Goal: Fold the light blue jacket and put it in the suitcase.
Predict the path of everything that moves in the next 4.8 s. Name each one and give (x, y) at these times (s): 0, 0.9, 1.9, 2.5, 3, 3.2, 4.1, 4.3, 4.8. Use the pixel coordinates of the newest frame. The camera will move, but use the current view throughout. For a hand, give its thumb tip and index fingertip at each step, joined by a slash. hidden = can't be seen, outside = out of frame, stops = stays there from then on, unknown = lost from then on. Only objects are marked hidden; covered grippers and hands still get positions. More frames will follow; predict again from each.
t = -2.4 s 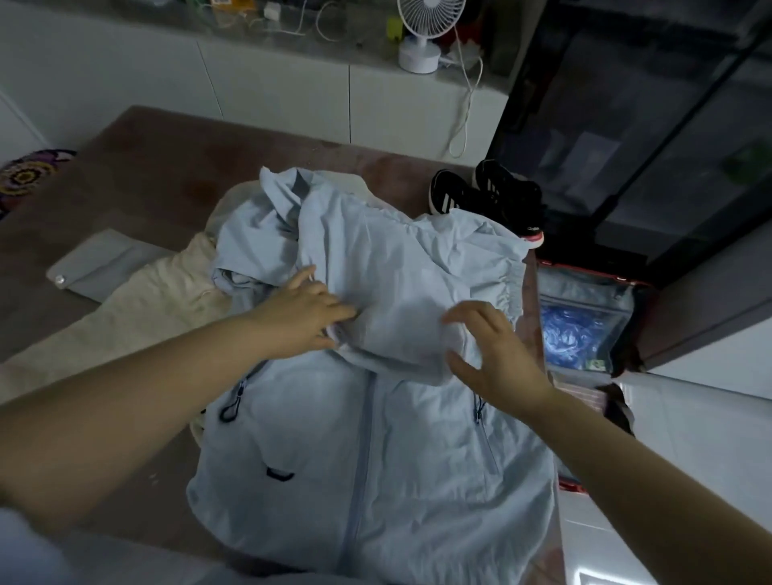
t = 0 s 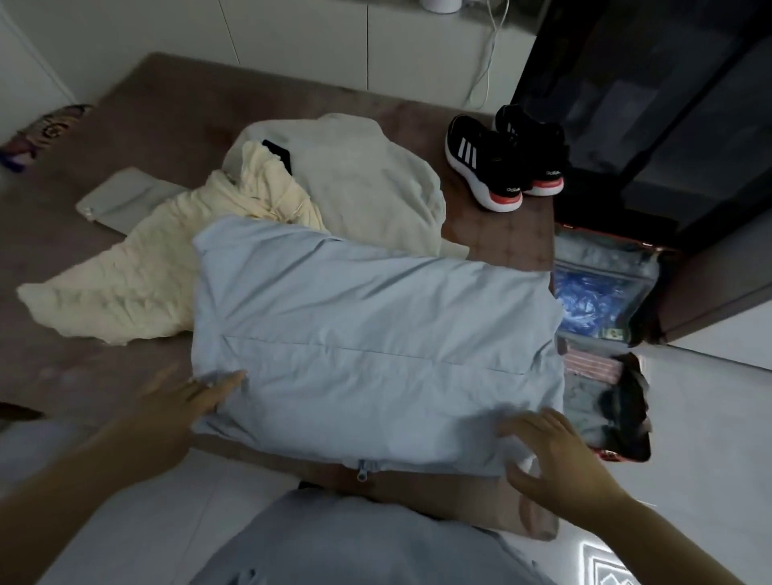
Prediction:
light blue jacket: (376, 352) (380, 345) (374, 350) (437, 344) (444, 363) (478, 347) (486, 370) (496, 365) (494, 374)
left hand: (185, 412)/(235, 360) (310, 306)/(306, 267) (251, 396)/(238, 388) (396, 388)/(393, 378) (416, 429)/(364, 367) (442, 423)/(422, 354) (394, 337)/(394, 330) (377, 375)/(364, 378) (430, 406)/(425, 401)
right hand: (508, 463)/(495, 437) (426, 394)/(453, 332) (315, 427)/(328, 361) (326, 345)/(361, 286) (415, 312)/(412, 288) (495, 304)/(497, 287) (541, 277)/(538, 281) (556, 278)/(550, 288) (437, 268)/(446, 247)

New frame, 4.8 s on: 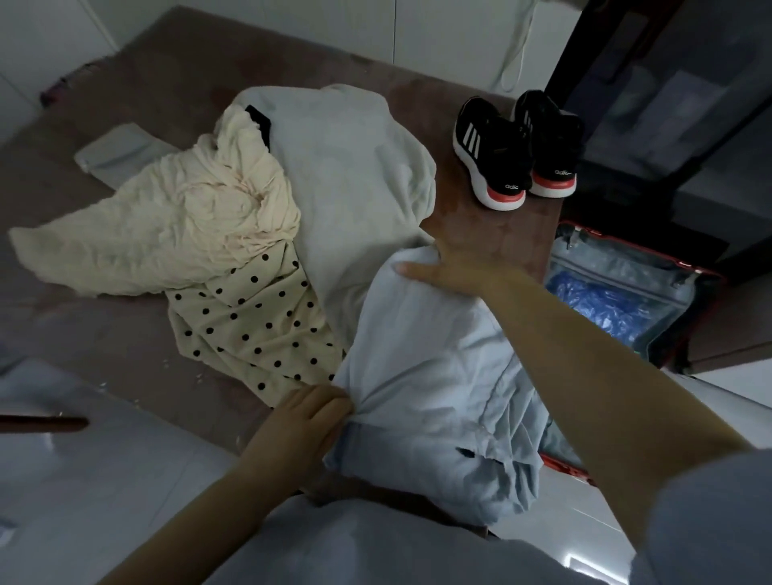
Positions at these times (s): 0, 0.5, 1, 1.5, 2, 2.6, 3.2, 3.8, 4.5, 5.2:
light blue jacket: (434, 386) (412, 348) (402, 345) (412, 348) (419, 342) (423, 309) (404, 354) (381, 421) (379, 429) (412, 464)
left hand: (350, 409)/(352, 402) (288, 385)/(308, 376) (326, 353)/(332, 348) (371, 403)/(392, 340) (425, 323)/(428, 260) (446, 416)/(468, 392) (372, 330)/(344, 269) (273, 365)/(342, 355) (362, 386)/(322, 298) (367, 420)/(331, 340)
right hand: (395, 263)/(421, 242) (416, 218)/(431, 231) (394, 427)/(407, 356) (444, 454)/(429, 414) (435, 360)/(473, 284) (458, 285)/(466, 251) (479, 343)/(459, 325) (432, 491)/(402, 452) (432, 407)/(464, 360) (468, 462)/(476, 429)

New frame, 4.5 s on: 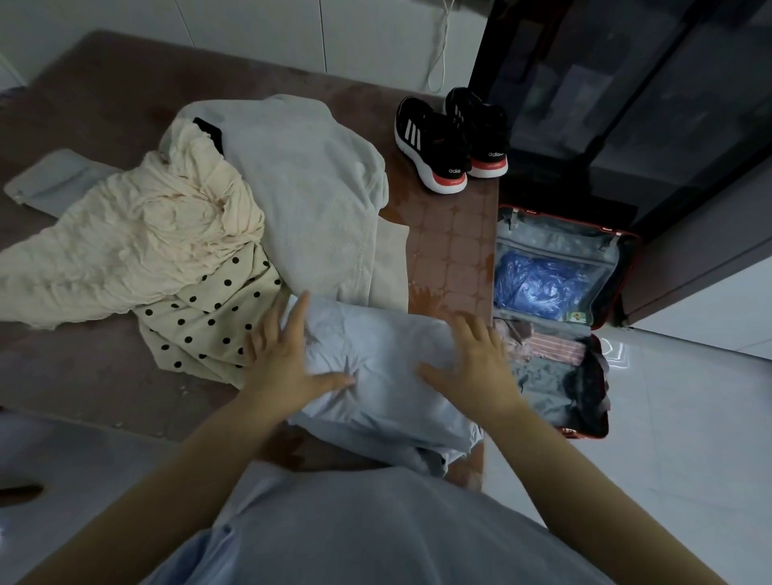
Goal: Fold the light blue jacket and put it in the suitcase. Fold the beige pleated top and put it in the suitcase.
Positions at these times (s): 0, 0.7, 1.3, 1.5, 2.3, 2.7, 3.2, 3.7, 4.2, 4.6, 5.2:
light blue jacket: (380, 376) (400, 395) (546, 413) (650, 402) (640, 342) (595, 344) (571, 354) stops
left hand: (352, 363)/(300, 289) (362, 389)/(314, 329) (492, 386)/(454, 346) (601, 367)/(562, 344) (597, 322)/(554, 316) (569, 345)/(545, 320) (544, 358)/(548, 349) (551, 361)/(554, 346) (667, 344)/(641, 325) (547, 417)/(522, 394) (404, 407)/(375, 354)
right hand: (418, 369)/(439, 324) (458, 411)/(460, 383) (607, 434)/(562, 396) (700, 422)/(635, 399) (669, 361)/(668, 361) (617, 357)/(614, 350) (584, 365)/(592, 348) (579, 377)/(580, 358) (716, 325)/(668, 303) (595, 382)/(587, 341) (462, 366)/(458, 326)

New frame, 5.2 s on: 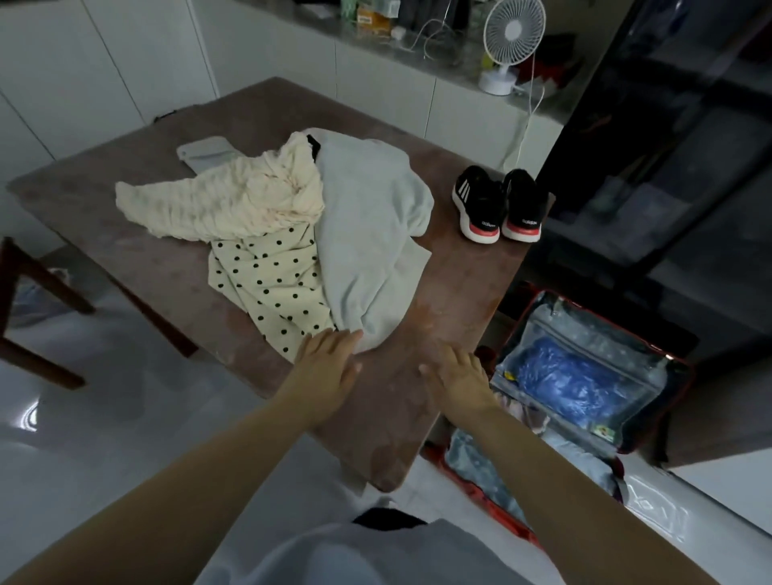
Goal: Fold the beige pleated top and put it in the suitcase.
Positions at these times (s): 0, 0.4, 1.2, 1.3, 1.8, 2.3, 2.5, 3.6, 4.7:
beige pleated top with black collar: (235, 197) (235, 197) (239, 175) (233, 180) (225, 182) (220, 179) (253, 177) (274, 208) (307, 195)
left hand: (356, 355)/(356, 321) (340, 244)/(344, 211) (320, 187)/(333, 172) (311, 182)/(323, 172) (274, 247)/(286, 240) (277, 229)/(288, 236) (273, 162)/(278, 137) (347, 233)/(347, 232) (307, 113)/(325, 143)
right hand: (423, 357)/(435, 330) (394, 283)/(407, 264) (338, 234)/(362, 198) (365, 227)/(373, 192) (319, 237)/(324, 222) (301, 199)/(313, 193) (350, 173)/(343, 155) (370, 213)/(372, 225) (459, 175)/(443, 182)

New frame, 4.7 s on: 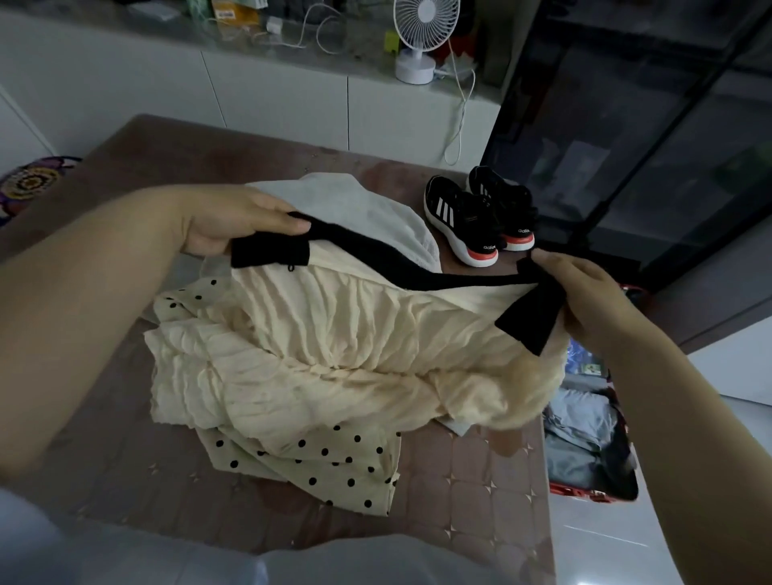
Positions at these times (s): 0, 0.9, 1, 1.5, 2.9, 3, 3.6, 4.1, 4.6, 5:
beige pleated top with black collar: (350, 344) (339, 339) (335, 327) (341, 317) (365, 348) (368, 350) (371, 367) (370, 365) (369, 363) (382, 358)
left hand: (316, 238)/(321, 245) (273, 240)/(267, 244) (275, 202)/(270, 203) (292, 281)/(293, 238) (314, 460)/(326, 390) (306, 446)/(326, 402) (241, 456)/(286, 433) unknown
right hand: (527, 254)/(516, 270) (508, 360)/(507, 332) (538, 339)/(532, 310) (424, 378)/(422, 355) (485, 465)/(460, 439) (509, 439)/(490, 408) (533, 496)/(491, 507) (505, 376)/(510, 378) (511, 343)/(527, 334) (540, 298)/(556, 267)

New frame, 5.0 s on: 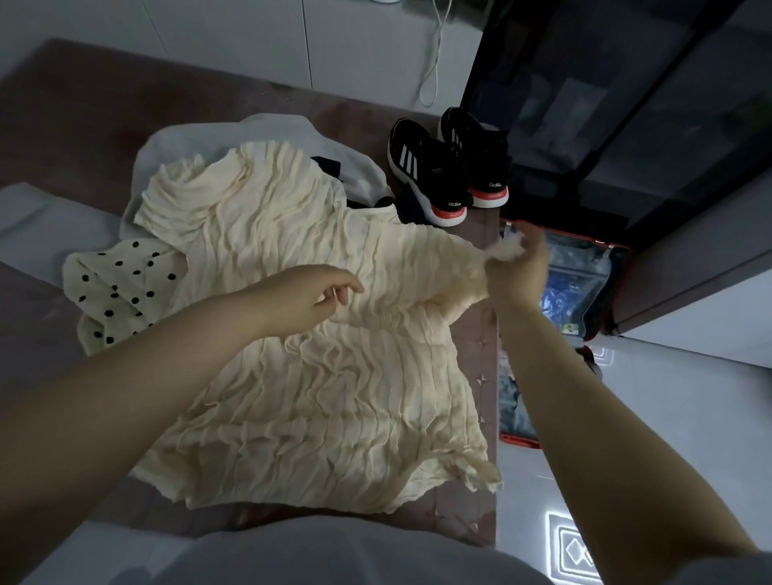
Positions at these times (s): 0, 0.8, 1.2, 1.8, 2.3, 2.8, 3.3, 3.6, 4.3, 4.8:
beige pleated top with black collar: (320, 332) (300, 336) (305, 330) (289, 338) (292, 342) (300, 341) (301, 329) (310, 337) (307, 333) (309, 339)
left hand: (335, 295)/(365, 287) (209, 228)/(192, 185) (213, 188)/(191, 191) (179, 158)/(155, 160) (206, 201)/(213, 170) (263, 175)/(250, 174) (248, 144)/(246, 128) (265, 137)/(254, 152) (232, 160)/(233, 158) (236, 171)/(255, 162)
right hand: (502, 263)/(523, 227) (423, 249)/(427, 266) (437, 160)/(444, 139) (308, 257)/(306, 219) (286, 237)/(308, 233) (319, 203)/(314, 209) (333, 224)/(333, 238) (439, 214)/(442, 226) (422, 248)/(414, 232) (403, 254)/(410, 225)

